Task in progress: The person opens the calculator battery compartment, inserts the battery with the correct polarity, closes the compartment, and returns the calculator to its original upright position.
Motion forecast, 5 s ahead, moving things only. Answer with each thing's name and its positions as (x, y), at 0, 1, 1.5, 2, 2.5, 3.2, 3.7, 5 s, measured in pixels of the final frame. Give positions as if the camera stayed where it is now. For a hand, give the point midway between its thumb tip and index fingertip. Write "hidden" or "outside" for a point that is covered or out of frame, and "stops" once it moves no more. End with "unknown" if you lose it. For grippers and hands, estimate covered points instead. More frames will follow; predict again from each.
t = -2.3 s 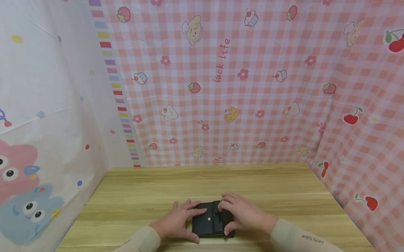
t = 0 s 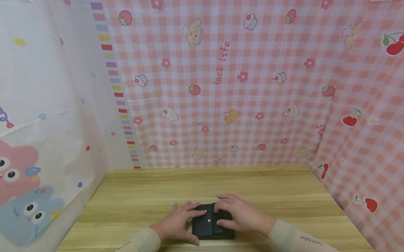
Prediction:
small black battery cover: (218, 216) (219, 199) (231, 189) (244, 184) (252, 182) (261, 183) (264, 182) hidden
right hand: (215, 213) (216, 199) (227, 189) (238, 184) (245, 181) (253, 180) (259, 179) (263, 186)

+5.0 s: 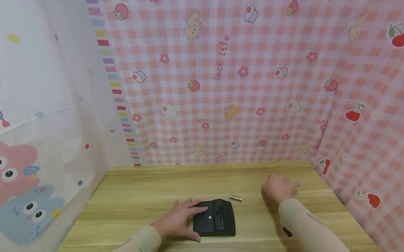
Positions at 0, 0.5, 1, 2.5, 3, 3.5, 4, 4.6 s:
right hand: (264, 182) (265, 183) (264, 183) (262, 179) (249, 190) (245, 197) (238, 200) (234, 200)

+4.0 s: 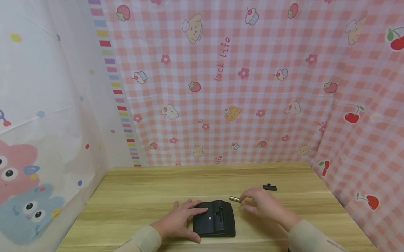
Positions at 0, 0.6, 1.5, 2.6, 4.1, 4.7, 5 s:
gold battery: (235, 200) (235, 200) (234, 199) (237, 193) (239, 179) (243, 176) (243, 176)
right hand: (238, 201) (234, 201) (233, 198) (235, 191) (238, 172) (241, 165) (241, 165)

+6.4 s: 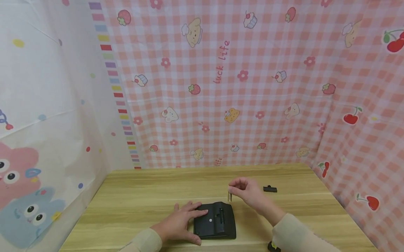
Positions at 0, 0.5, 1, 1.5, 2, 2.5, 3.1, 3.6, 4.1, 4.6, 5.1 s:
gold battery: (230, 196) (224, 208) (222, 212) (222, 214) stops
right hand: (226, 184) (220, 196) (218, 201) (219, 203) (219, 205) (220, 203) (220, 212) (217, 215) stops

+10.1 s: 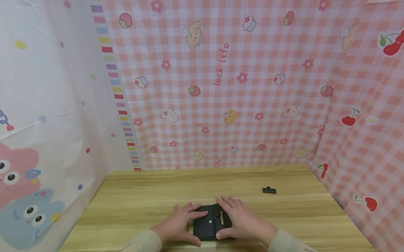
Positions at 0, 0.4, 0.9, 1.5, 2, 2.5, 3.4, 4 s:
right hand: (214, 211) (216, 210) (227, 203) (247, 187) (255, 184) (266, 182) (263, 185) (261, 184)

